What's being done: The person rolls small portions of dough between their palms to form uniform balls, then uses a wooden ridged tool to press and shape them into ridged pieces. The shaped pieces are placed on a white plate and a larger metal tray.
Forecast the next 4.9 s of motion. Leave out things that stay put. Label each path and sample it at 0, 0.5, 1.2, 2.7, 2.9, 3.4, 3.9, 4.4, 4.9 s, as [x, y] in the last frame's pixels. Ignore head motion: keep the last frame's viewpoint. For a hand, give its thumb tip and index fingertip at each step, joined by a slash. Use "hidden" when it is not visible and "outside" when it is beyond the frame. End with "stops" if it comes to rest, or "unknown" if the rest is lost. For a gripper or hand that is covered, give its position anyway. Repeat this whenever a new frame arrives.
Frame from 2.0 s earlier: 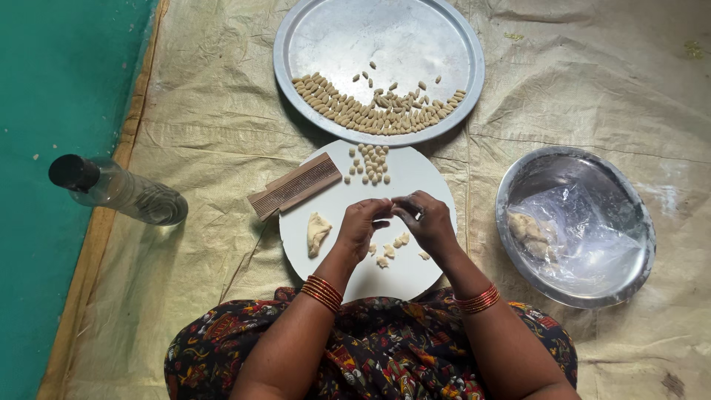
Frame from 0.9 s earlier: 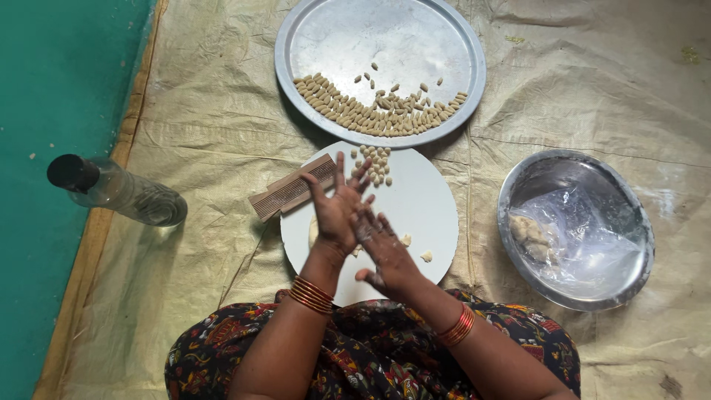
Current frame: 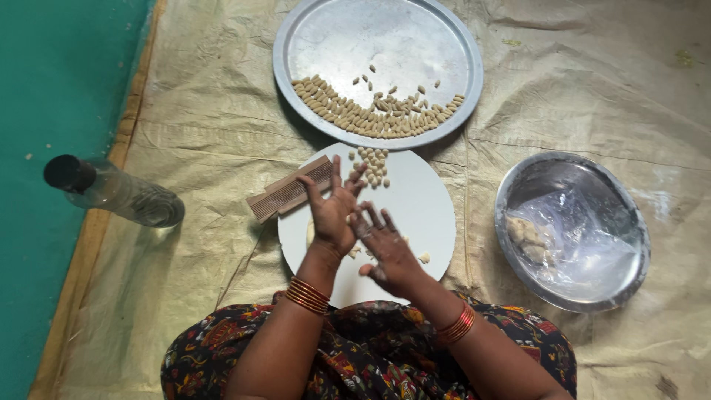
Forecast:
small dough piece: [354, 252] [354, 252] [354, 252] [397, 223] [387, 222] [382, 221] stops
left hand: [297, 181]/[338, 159] [306, 184]/[347, 165] [345, 182]/[344, 178] [377, 219]/[374, 206] [380, 219]/[386, 212] [379, 217]/[381, 215] [379, 218]/[378, 217] [377, 213]/[385, 221] [377, 214]/[379, 219]
right hand: [359, 271]/[353, 212] [357, 269]/[353, 212] [394, 211]/[398, 197] [399, 222]/[384, 203] [389, 220]/[385, 202] [385, 222]/[383, 217] [389, 223]/[378, 209] [386, 218]/[389, 216] [385, 218]/[385, 215]

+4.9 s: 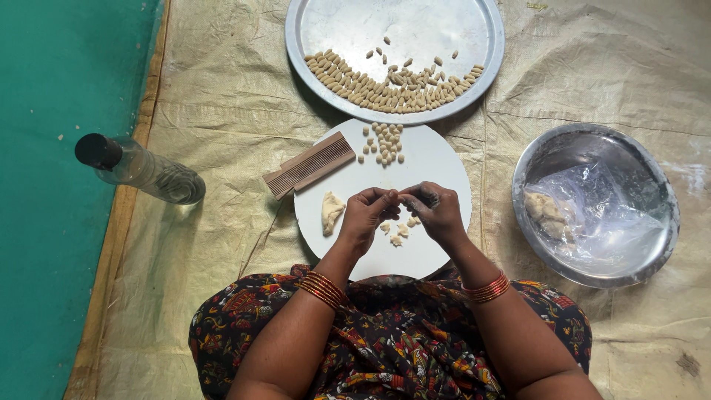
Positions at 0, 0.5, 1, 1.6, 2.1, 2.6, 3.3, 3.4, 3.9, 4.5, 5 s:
small dough piece: [399, 197] [401, 197] [397, 201] [364, 206] [368, 214] [360, 217] hidden hidden hidden hidden hidden
small dough piece: [414, 220] [414, 220] [414, 220] [414, 220] [414, 220] [414, 220] [416, 221] [416, 221] [417, 222] [409, 206] [369, 218]
left hand: [394, 193]/[396, 199] [394, 195]/[398, 195] [387, 189]/[384, 175] [313, 170]/[355, 150] [321, 177]/[360, 159] [305, 172]/[345, 149] [320, 173]/[342, 163] [322, 174]/[342, 165] [327, 175]/[345, 166] [370, 176]/[393, 176] [327, 174]/[366, 161]
right hand: [402, 198]/[402, 194] [404, 202]/[401, 193] [398, 205]/[404, 198] [360, 242]/[365, 197] [366, 246]/[366, 194] [371, 268]/[358, 206] [393, 222]/[391, 217] [400, 220]/[394, 215] [416, 224]/[415, 219] [409, 198]/[405, 191] [373, 233]/[370, 216]

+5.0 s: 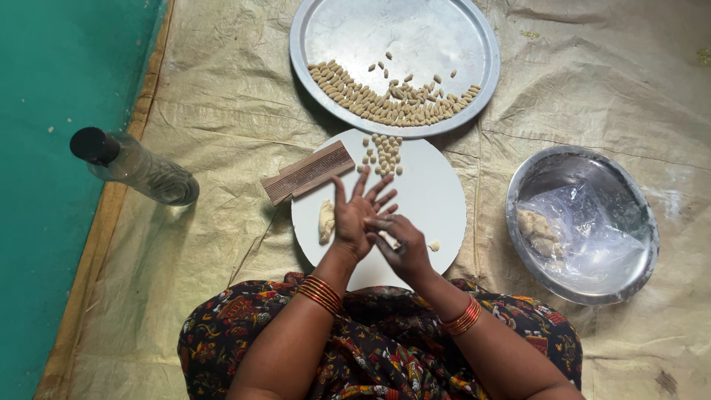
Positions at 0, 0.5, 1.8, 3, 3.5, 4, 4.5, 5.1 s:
small dough piece: [368, 223] [356, 221] [354, 216] [366, 222] hidden hidden hidden hidden
small dough piece: [408, 232] [408, 232] [408, 232] [408, 232] [407, 232] [406, 231] [373, 222] [365, 218]
left hand: [330, 178]/[366, 168] [304, 179]/[343, 156] [299, 180]/[334, 157] [318, 179]/[352, 161] [316, 179]/[332, 169] [322, 179]/[338, 169] [345, 179]/[378, 173] [321, 177]/[354, 160]
right hand: [370, 239]/[368, 222] [363, 280]/[354, 220] [362, 268]/[360, 206] [368, 251]/[363, 204] [389, 233]/[383, 227] [408, 240]/[406, 232] [378, 233]/[374, 221] [356, 253]/[368, 204]

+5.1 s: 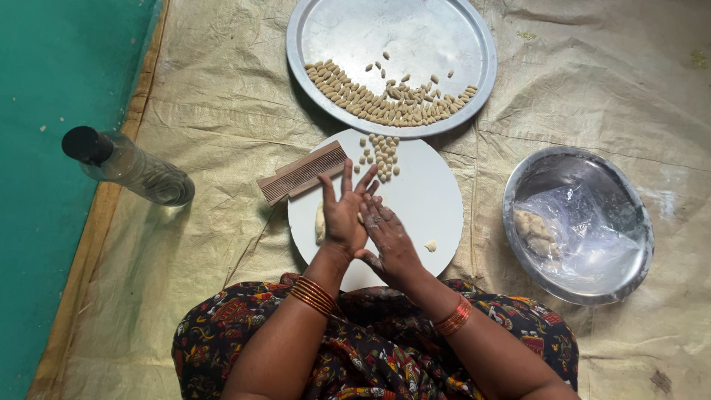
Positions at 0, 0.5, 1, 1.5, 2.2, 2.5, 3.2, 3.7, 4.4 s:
left hand: [316, 178]/[349, 161] [308, 179]/[338, 157] [309, 186]/[338, 163] [307, 187]/[339, 165] [302, 186]/[331, 163] [299, 183]/[330, 160] [309, 179]/[352, 165] [311, 180]/[361, 170] [311, 181]/[334, 171]
right hand: [351, 255]/[363, 205] [358, 265]/[358, 210] [354, 264]/[358, 201] [356, 262]/[357, 200] [358, 271]/[355, 209] [362, 282]/[353, 216] [362, 274]/[356, 211] [361, 259]/[367, 198] [385, 219]/[383, 210]

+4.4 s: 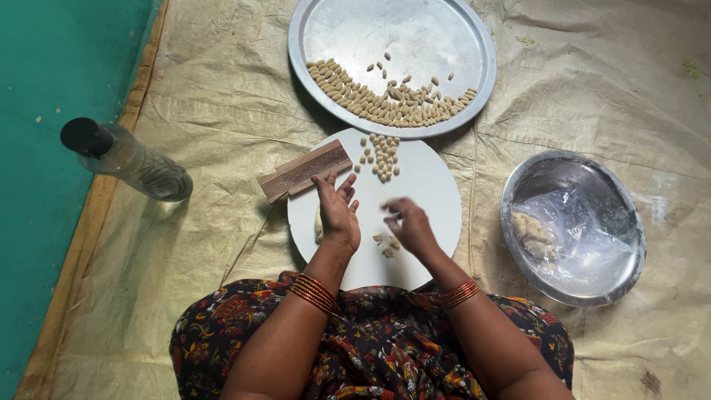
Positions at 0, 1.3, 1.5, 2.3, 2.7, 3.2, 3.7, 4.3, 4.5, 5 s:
small dough piece: hidden [379, 221] [366, 227] [372, 228] [365, 221] [363, 223] [359, 222] [351, 223] [362, 222] [356, 220]
left hand: [311, 180]/[333, 170] [351, 187]/[376, 181] [331, 182]/[366, 172] [346, 180]/[375, 167] [325, 182]/[358, 164] [319, 185]/[357, 165] [314, 187]/[349, 168] [298, 180]/[333, 159] [317, 183]/[355, 165] [310, 182]/[349, 164]
right hand: [384, 219]/[381, 210] [380, 222]/[380, 218] [370, 234]/[365, 227] [371, 235]/[369, 228] [359, 261]/[363, 203] [359, 261]/[364, 200] [360, 266]/[360, 204] [363, 285]/[350, 221] [360, 262]/[365, 199] [360, 269]/[357, 207]

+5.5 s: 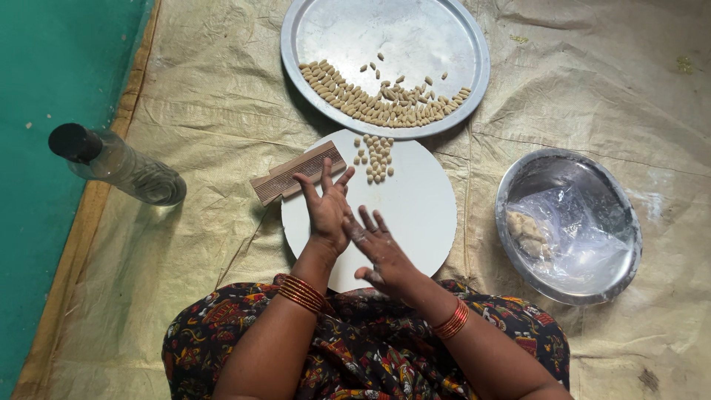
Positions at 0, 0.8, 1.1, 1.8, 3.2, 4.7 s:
small dough piece: hidden [373, 237] [373, 237] [363, 225] [356, 221] [348, 219]
left hand: [293, 179]/[328, 159] [313, 179]/[334, 169] [314, 179]/[333, 170] [328, 180]/[356, 172] [310, 185]/[347, 164] [302, 182]/[350, 167]
right hand: [355, 271]/[344, 216] [388, 222]/[386, 220] [380, 237]/[377, 222] [364, 237]/[361, 225] [365, 268]/[354, 207] [357, 277]/[349, 214]

